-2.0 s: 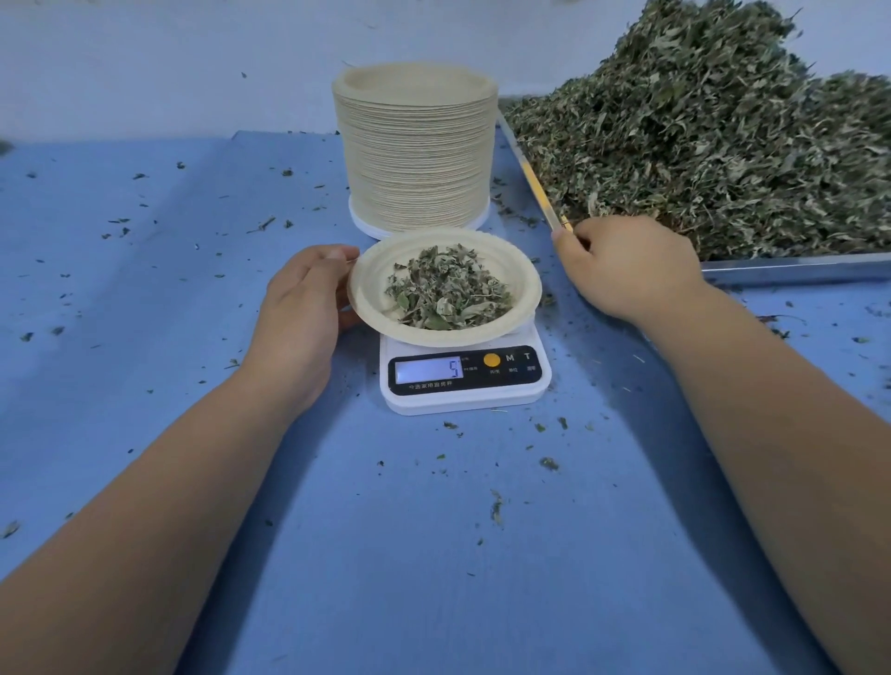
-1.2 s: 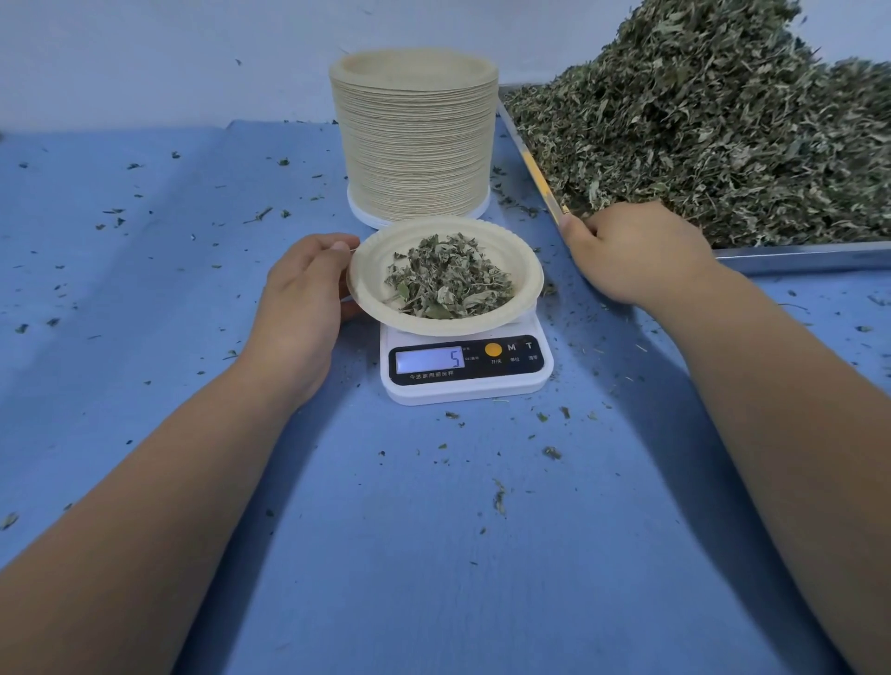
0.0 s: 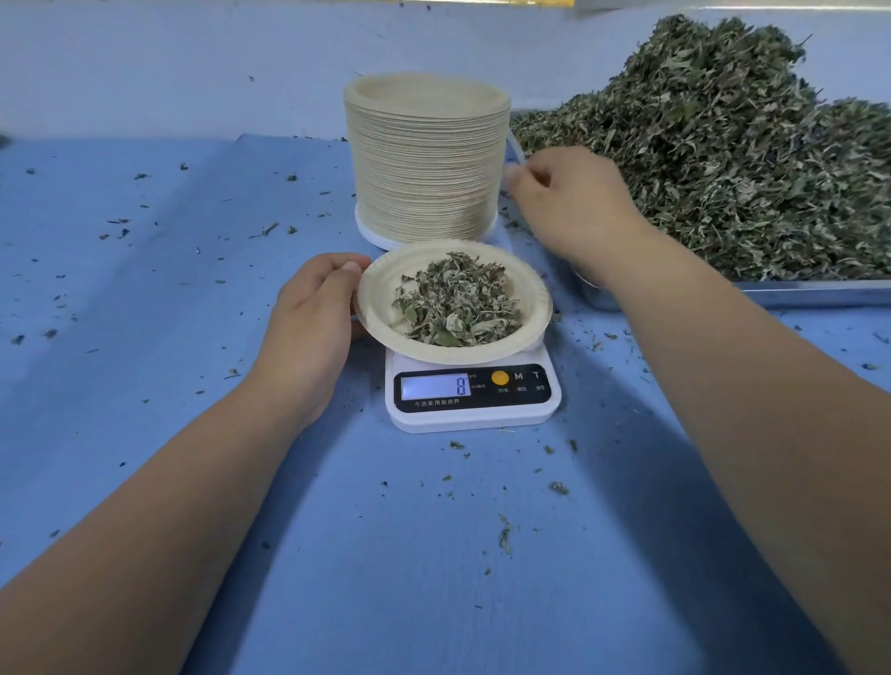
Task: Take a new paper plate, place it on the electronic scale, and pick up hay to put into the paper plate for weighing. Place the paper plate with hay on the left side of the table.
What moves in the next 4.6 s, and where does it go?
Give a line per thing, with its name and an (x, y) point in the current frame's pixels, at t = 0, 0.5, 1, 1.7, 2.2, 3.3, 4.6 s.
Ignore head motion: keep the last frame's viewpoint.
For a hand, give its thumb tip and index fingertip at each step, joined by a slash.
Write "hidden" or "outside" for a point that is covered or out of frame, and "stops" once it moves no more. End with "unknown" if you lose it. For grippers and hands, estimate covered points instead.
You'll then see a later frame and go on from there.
paper plate with hay: (454, 302) (454, 302) (454, 302) (454, 302) (391, 295) (2, 241) outside
left hand: (344, 270)/(375, 267) (349, 270)/(376, 269) (348, 270)/(376, 267) (354, 255)/(385, 255) (307, 263)/(335, 266) outside outside
right hand: (512, 166)/(538, 207) (534, 219)/(571, 232) (553, 243)/(586, 276) (533, 295)/(527, 276) (430, 363)/(436, 323) (18, 270)/(52, 250) (5, 172)/(13, 153)

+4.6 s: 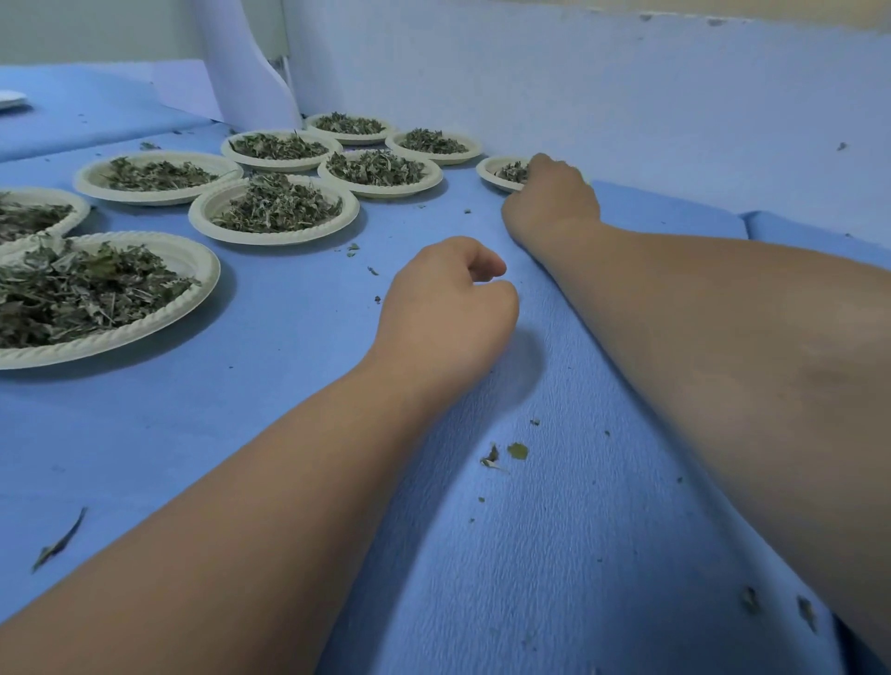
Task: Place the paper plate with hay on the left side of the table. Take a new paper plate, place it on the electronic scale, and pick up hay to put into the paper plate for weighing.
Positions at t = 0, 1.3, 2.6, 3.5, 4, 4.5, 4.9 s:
paper plate with hay: (518, 173) (537, 170) stops
left hand: (494, 297)/(512, 276) (500, 303)/(523, 282) (561, 408)/(567, 382) unknown
right hand: (529, 198)/(538, 178) (511, 200)/(548, 180) (660, 363)/(653, 340) unknown

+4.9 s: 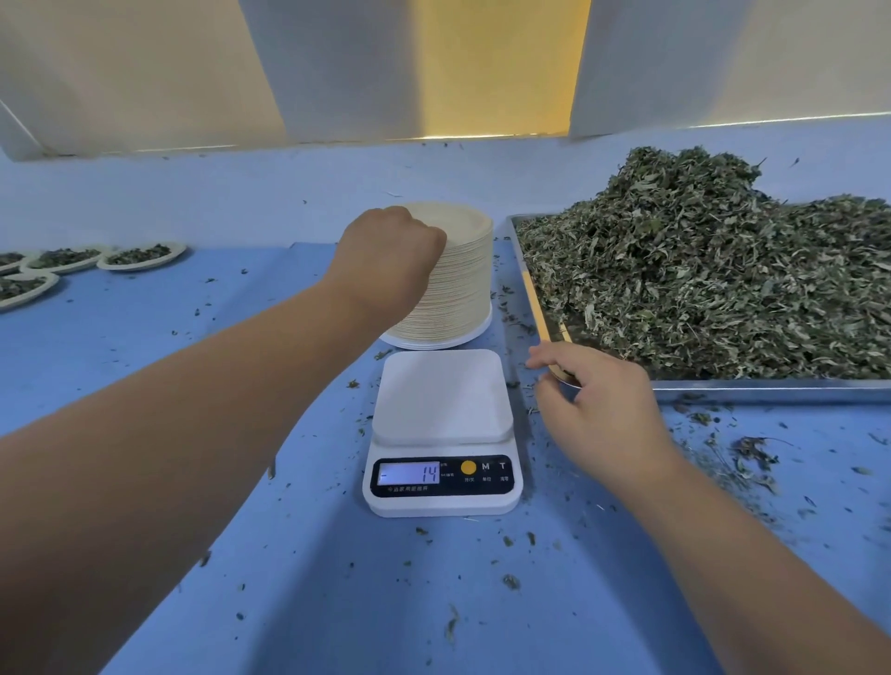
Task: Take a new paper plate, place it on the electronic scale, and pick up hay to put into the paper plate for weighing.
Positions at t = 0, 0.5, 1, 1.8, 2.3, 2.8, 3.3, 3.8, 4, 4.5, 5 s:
paper plate: (440, 223) (436, 223) (431, 221) (456, 215) (442, 295) (440, 388) (433, 386) stops
left hand: (394, 255)/(407, 260) (394, 253)/(420, 254) (406, 253)/(472, 205) (383, 237)/(400, 230) (360, 337)/(367, 315) (367, 386)/(367, 353) (340, 388)/(348, 352) (334, 396)/(381, 362) (339, 386)/(384, 360) (336, 385)/(371, 380) (339, 384)/(386, 367)
right hand: (547, 376)/(528, 362) (540, 379)/(520, 369) (531, 384)/(512, 370) (521, 386)/(502, 371) (547, 365)/(548, 323) (514, 394)/(502, 344) (539, 387)/(516, 342) (549, 388)/(525, 344) (549, 387)/(525, 341) (540, 389)/(520, 343) (542, 390)/(519, 348)

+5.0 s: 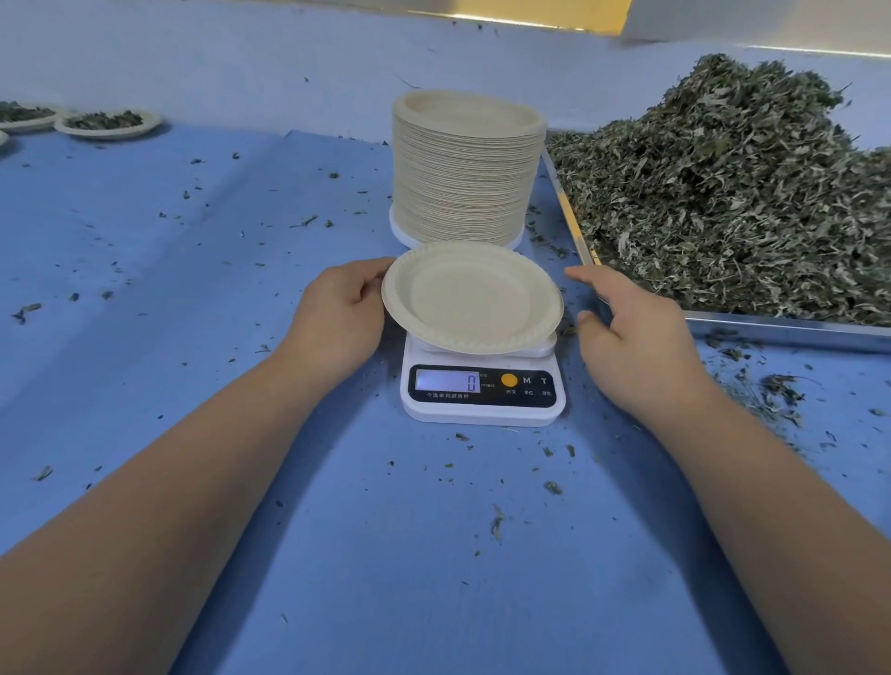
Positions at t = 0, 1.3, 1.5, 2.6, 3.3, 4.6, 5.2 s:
left hand: (369, 285)/(421, 271) (365, 292)/(405, 267) (364, 296)/(404, 269) (374, 296)/(400, 269) (371, 300)/(406, 262) (375, 301)/(389, 268) (376, 305)/(396, 269)
right hand: (588, 310)/(568, 265) (602, 255)/(622, 252) (590, 251)/(603, 267) (593, 254)/(630, 296) (565, 150)/(593, 211) (587, 254)/(577, 280) (585, 259)/(575, 286)

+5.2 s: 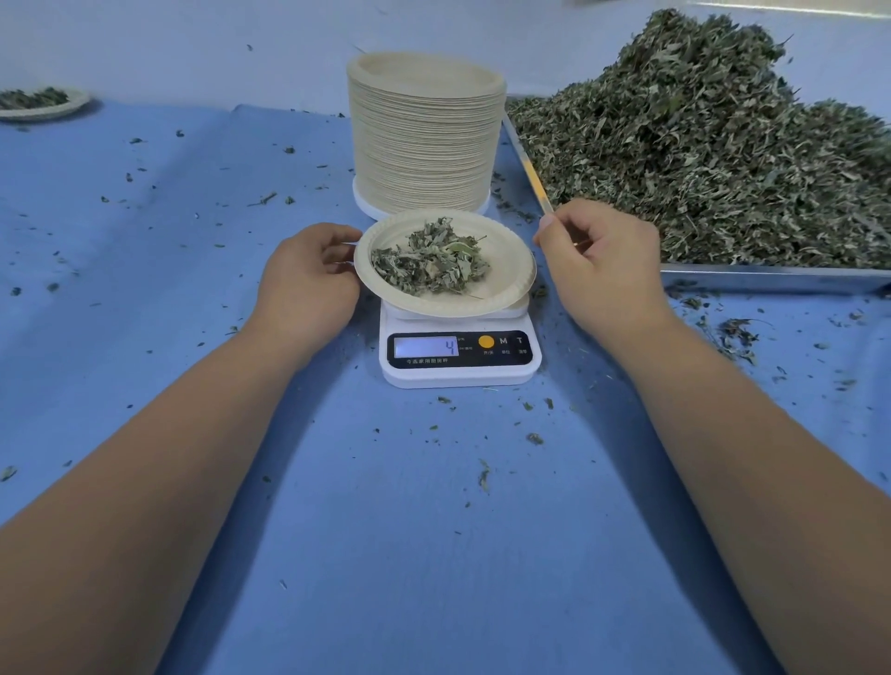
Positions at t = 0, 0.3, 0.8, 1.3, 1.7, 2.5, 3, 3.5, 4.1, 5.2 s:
left hand: (347, 279)/(364, 241) (347, 276)/(366, 239) (354, 279)/(374, 243) (355, 277)/(374, 240) (357, 277)/(374, 242) (356, 276)/(374, 240) (357, 274)/(373, 239) (358, 276)/(373, 239) (362, 273)/(376, 240) (369, 267)/(379, 239)
right hand: (553, 217)/(544, 245) (582, 213)/(575, 218) (628, 245)/(652, 252) (625, 187)/(632, 209) (568, 224)/(597, 251) (560, 219)/(597, 256) (563, 147)/(580, 200) (456, 151)/(470, 205) (411, 194)/(432, 231) (401, 231)/(403, 242)

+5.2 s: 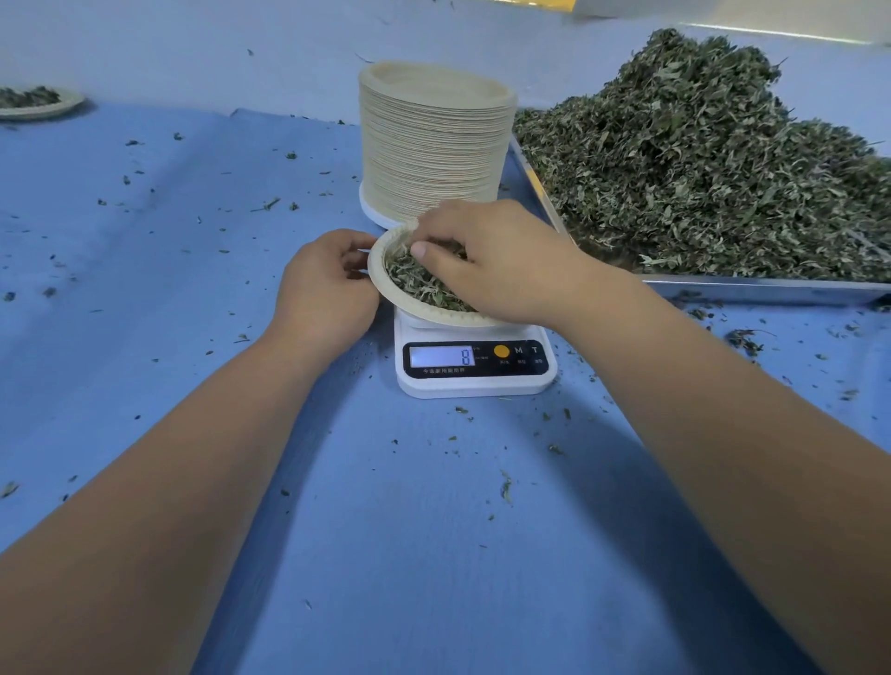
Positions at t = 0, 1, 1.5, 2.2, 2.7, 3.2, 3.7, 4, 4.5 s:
pinch of hay: hidden hidden hidden (485, 213) (500, 212) (549, 204) (509, 219) stops
left hand: (381, 275)/(391, 248) (332, 250)/(368, 238) (343, 239)/(384, 247) (343, 237)/(384, 247) (340, 236)/(379, 244) (350, 235)/(388, 242) (345, 238)/(381, 243) stops
right hand: (418, 240)/(417, 251) (556, 225)/(541, 230) (426, 267)/(425, 221) (458, 207)/(454, 191) (471, 207)/(468, 187) (531, 183)/(531, 167) (488, 216)/(481, 202) (488, 225)/(485, 207) (492, 213)/(491, 204)

